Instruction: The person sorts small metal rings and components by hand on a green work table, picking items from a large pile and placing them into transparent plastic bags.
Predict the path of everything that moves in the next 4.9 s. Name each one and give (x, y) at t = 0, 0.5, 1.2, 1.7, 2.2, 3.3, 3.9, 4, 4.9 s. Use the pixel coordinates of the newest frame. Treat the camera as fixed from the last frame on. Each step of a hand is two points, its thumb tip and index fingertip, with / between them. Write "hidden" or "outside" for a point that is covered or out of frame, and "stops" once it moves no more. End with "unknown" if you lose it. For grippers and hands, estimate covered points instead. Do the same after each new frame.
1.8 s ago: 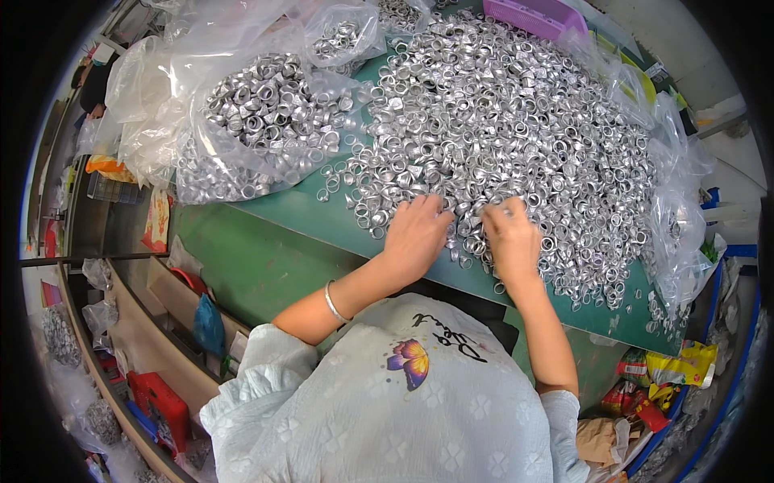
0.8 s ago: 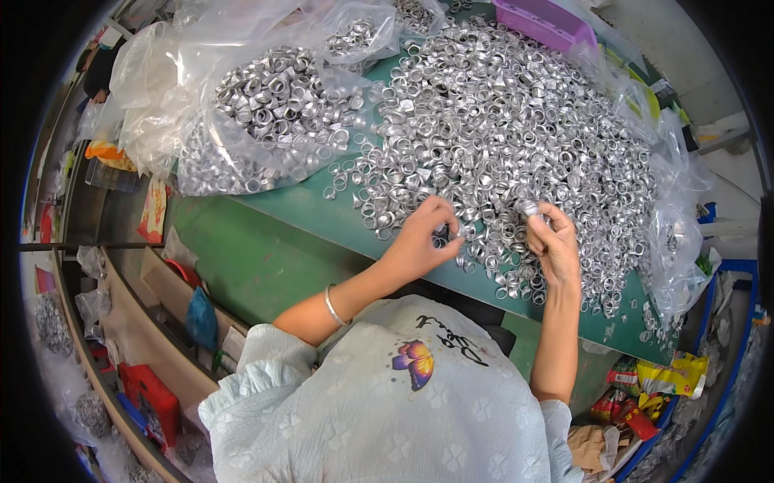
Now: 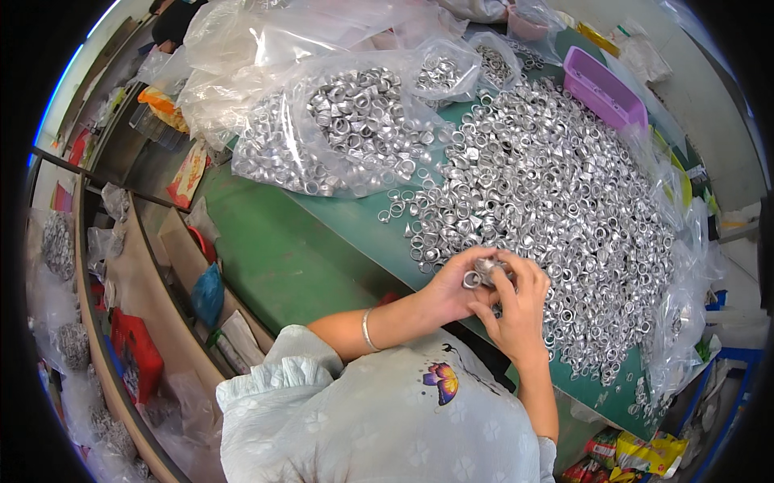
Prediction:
left hand: (489, 248)/(504, 254) (353, 74)/(344, 55) (437, 223)/(445, 214) (446, 263)/(454, 243) (483, 294)/(490, 265) (470, 275)/(484, 260) (480, 285)/(504, 270) (480, 282)/(506, 270) (511, 318)/(522, 311)
right hand: (477, 300)/(492, 270) (507, 294)/(514, 285) (474, 241)/(475, 232) (505, 254)/(510, 249) (506, 277)/(495, 270) (538, 320)/(548, 312) (544, 313)/(560, 297) (565, 304)/(578, 290) (533, 333)/(543, 328)

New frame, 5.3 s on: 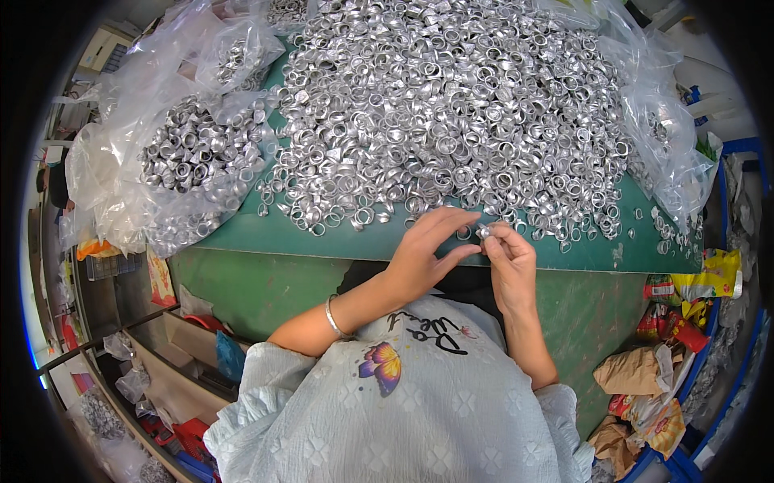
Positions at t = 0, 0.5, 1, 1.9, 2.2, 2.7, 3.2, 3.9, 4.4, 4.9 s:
small bunch of silver rings: (480, 232) hidden hidden (565, 246) (561, 255) (556, 257) (563, 256) (549, 250) stops
left hand: (469, 248)/(476, 218) (443, 242)/(455, 222) (465, 236)/(483, 213) (556, 259)/(569, 230) (557, 263)/(567, 243) (561, 267)/(567, 260) (578, 259)/(578, 257) (568, 257)/(575, 259) stops
right hand: (487, 239)/(482, 235) (515, 241)/(526, 225) (486, 238)/(494, 223) (575, 244)/(564, 243) (567, 252)/(556, 248) (606, 230)/(615, 221) (591, 260)/(599, 245) (613, 241)/(622, 236) (636, 240)/(626, 247) (610, 224)/(620, 221)

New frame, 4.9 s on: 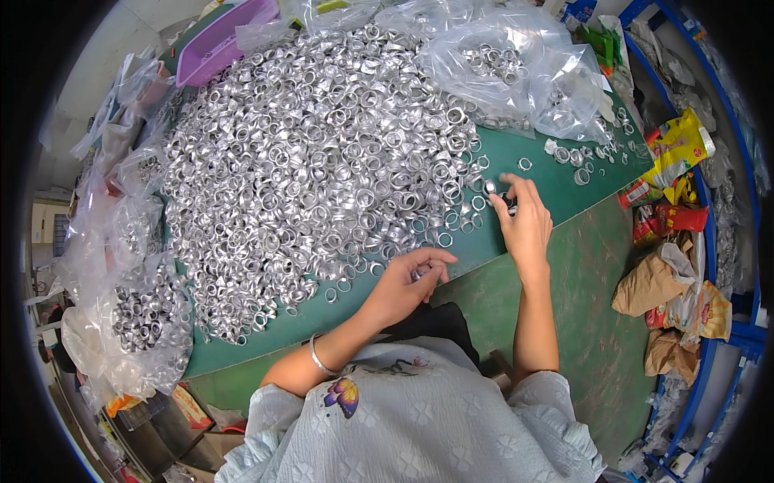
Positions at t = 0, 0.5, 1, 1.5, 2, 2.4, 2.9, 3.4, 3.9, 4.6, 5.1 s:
small bunch of silver rings: (418, 273) (416, 269) (404, 264) (391, 263) (379, 261) (375, 266) (375, 265) hidden hidden (382, 109) hidden
few silver rings: (509, 204) (521, 197) (502, 166) (472, 126) (448, 96) hidden hidden hidden hidden hidden hidden
small clear plastic bag of rings: hidden hidden hidden hidden (414, 16) (414, 16) (427, 18) (429, 26) (425, 27) (415, 2) (415, 2)
left hand: (442, 271)/(455, 262) (441, 268)/(451, 257) (425, 266)/(438, 250) (408, 267)/(426, 246) (398, 263)/(413, 246) (398, 265)/(409, 249) (394, 267)/(407, 249) (364, 267)/(378, 247) (331, 254)/(342, 234) (369, 73)/(412, 104) (374, 16)/(381, 27)
right hand: (494, 197)/(504, 186) (503, 184)/(503, 176) (519, 87)/(518, 79) (505, 92)/(466, 95) (451, 96)/(438, 68) (445, 5)/outside (441, 14)/(442, 7) (447, 35)/(446, 28) (437, 27)/(427, 25) (413, 119)/(387, 100) (419, 67)/(426, 48)

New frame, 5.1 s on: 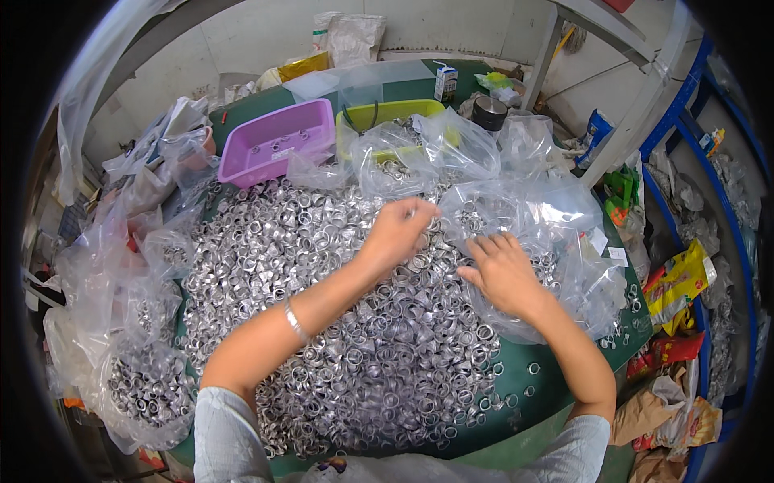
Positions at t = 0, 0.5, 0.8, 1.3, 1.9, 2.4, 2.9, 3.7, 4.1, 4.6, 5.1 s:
right hand: (462, 271)/(471, 243) (477, 220)/(480, 212) (475, 232)/(472, 214) (499, 221)/(483, 213) (497, 215)/(489, 208) (477, 209)/(471, 207) (468, 213)/(465, 211) (459, 211)/(464, 204) (484, 233)/(480, 222) (483, 218)/(476, 219) (462, 204)/(473, 203)

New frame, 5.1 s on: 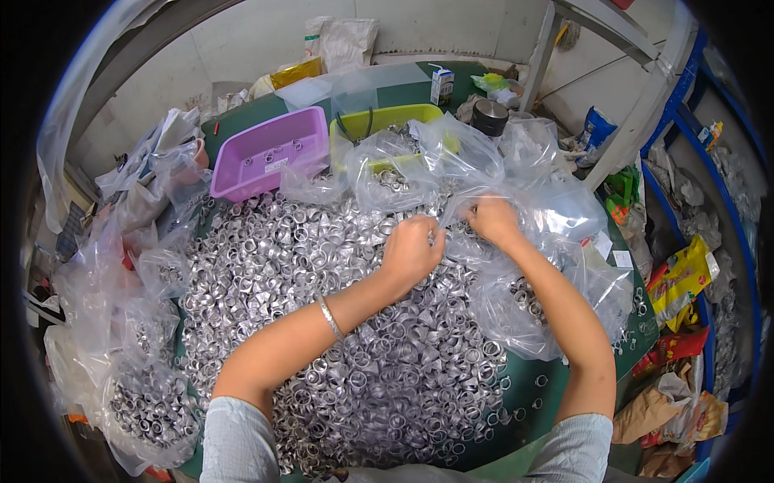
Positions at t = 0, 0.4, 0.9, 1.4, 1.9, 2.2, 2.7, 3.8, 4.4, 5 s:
small bunch of silver rings: (431, 235) (431, 236) (422, 237) (423, 242) (421, 246) (413, 228) (447, 308) hidden (447, 413) (419, 436)
small clear plastic bag of rings: (472, 219) (474, 220) (471, 226) (475, 230) (475, 229) (476, 224) (477, 233) (495, 231) (476, 238) (476, 238)
cluster of silver rings: hidden hidden hidden hidden hidden hidden (530, 294) hidden (465, 415) (481, 422)
left hand: (441, 232)/(430, 236) (442, 231)/(431, 236) (439, 232)/(431, 237) (440, 236)/(430, 240) (438, 240)/(428, 244) (438, 226)/(428, 224) (447, 279)/(473, 291) (488, 255)/(485, 218) (418, 387)/(458, 382) (423, 438)/(435, 417)
right hand: (464, 213)/(475, 211) (462, 217)/(470, 206) (482, 246)/(468, 237) (488, 258)/(475, 239) (491, 250)/(482, 234) (520, 224)/(507, 219) (523, 270)/(511, 276) (515, 231)/(519, 213) (442, 418)/(444, 401) (467, 418)/(464, 408)

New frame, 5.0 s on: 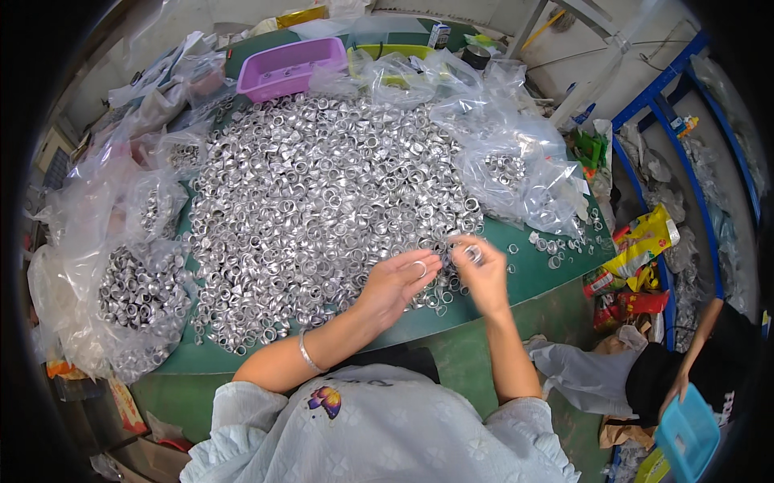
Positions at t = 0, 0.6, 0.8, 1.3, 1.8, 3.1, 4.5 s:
small bunch of silver rings: (418, 269) (402, 286) (407, 300) (409, 332) (392, 318) (369, 287) (403, 332)
cluster of silver rings: (472, 252) (521, 153) (525, 158) hidden hidden hidden hidden
silver ring: hidden hidden hidden (460, 298) (469, 304) (456, 307) (418, 329)
left hand: (424, 264)/(431, 254) (413, 293)/(423, 268) (415, 309)/(427, 285) (411, 342)/(416, 327) (393, 324)/(396, 309) (374, 297)/(370, 277) (405, 346)/(407, 323)
right hand: (460, 246)/(457, 239) (512, 152)/(521, 146) (519, 158)/(525, 150) (458, 308)/(459, 296) (476, 296)/(472, 293) (444, 307)/(448, 293) (419, 324)/(411, 320)

